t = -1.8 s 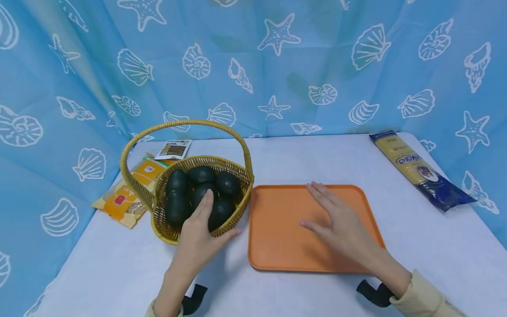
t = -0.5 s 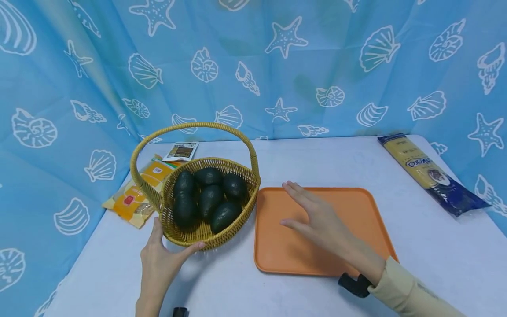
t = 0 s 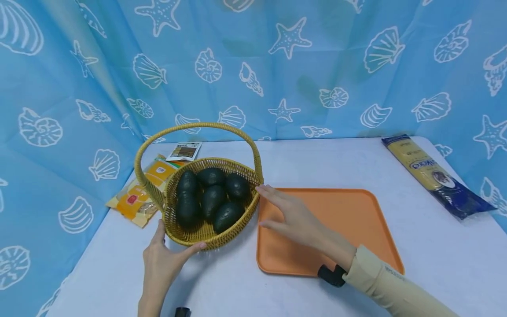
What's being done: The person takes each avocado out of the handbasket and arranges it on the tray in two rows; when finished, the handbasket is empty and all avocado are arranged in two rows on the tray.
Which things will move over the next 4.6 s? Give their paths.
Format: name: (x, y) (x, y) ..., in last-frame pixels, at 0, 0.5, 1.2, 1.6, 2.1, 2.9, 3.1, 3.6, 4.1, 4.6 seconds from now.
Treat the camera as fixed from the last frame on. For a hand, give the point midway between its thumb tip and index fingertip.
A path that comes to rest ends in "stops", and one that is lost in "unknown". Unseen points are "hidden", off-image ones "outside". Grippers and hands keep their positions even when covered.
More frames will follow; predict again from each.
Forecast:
dark green avocado: (228, 217) (228, 217) (225, 216) (225, 216) (224, 217) (224, 209) (225, 207) (237, 201) (251, 196) (263, 194)
right hand: (261, 204) (237, 204) (226, 208) (226, 212) (226, 214) (226, 206) (230, 204) (240, 198) (251, 194) (264, 192)

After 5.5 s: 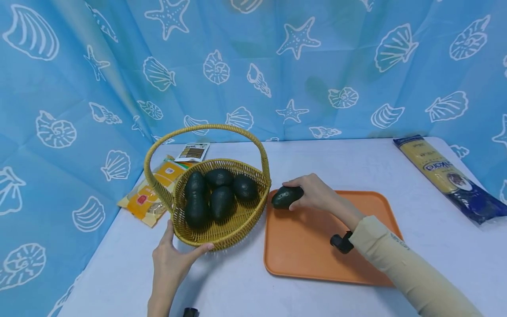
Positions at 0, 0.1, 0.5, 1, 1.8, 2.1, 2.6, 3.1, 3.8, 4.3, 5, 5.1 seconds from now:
right hand: (288, 194) (288, 195) (288, 197) (287, 195) (281, 193) (277, 193) (270, 196) (258, 197) (235, 201) (226, 198) (220, 197) (220, 198)

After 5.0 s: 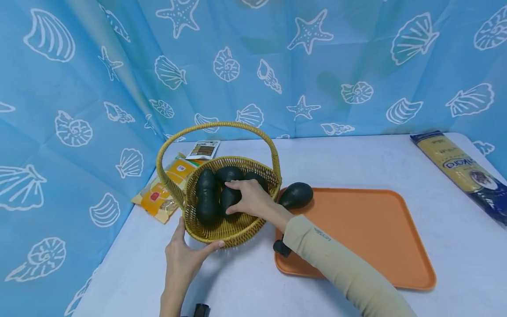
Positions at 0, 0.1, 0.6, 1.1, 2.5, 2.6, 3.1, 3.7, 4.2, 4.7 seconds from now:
dark green avocado: (231, 201) (231, 201) (229, 202) (228, 203) (231, 203) (231, 202) (234, 200) (251, 195) (267, 191) (276, 191)
right hand: (231, 195) (230, 196) (228, 201) (228, 202) (229, 200) (230, 199) (233, 198) (249, 194) (266, 189) (276, 190)

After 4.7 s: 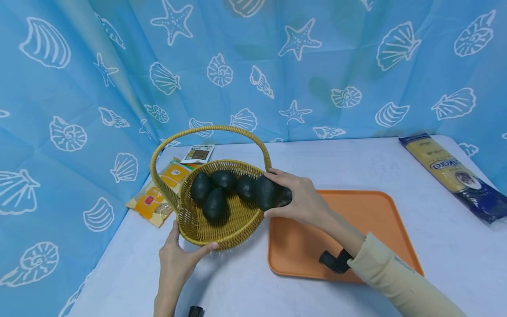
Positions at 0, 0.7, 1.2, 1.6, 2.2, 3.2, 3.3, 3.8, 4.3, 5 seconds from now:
dark green avocado: (268, 192) (292, 192) (301, 189) (313, 189) (314, 197) (311, 202) stops
right hand: (267, 192) (290, 193) (300, 189) (311, 188) (312, 195) (308, 196) (306, 195) (295, 193) (276, 193) (256, 193)

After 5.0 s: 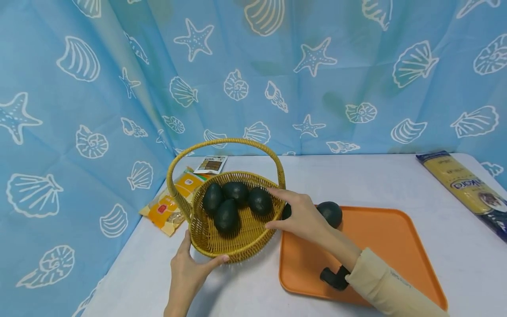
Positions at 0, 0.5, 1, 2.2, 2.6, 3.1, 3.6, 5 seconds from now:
dark green avocado: (227, 217) (227, 217) (227, 217) (227, 218) (226, 219) (227, 221) (230, 218) (254, 213)
right hand: (269, 205) (247, 212) (235, 214) (227, 215) (225, 217) (225, 218) (228, 216) (250, 211)

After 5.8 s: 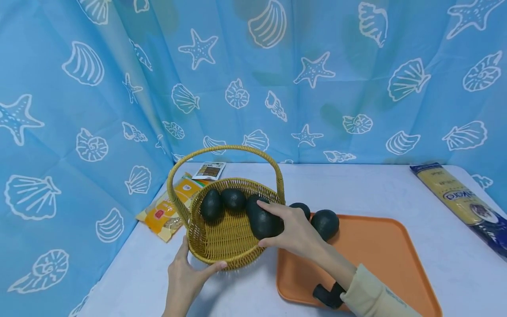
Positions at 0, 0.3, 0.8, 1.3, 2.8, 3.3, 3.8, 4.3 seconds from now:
dark green avocado: (265, 221) (268, 221) (269, 221) (274, 221) (309, 217) (326, 216) (344, 214) (353, 216)
right hand: (260, 218) (264, 218) (264, 219) (271, 218) (303, 215) (320, 212) (337, 211) (346, 213)

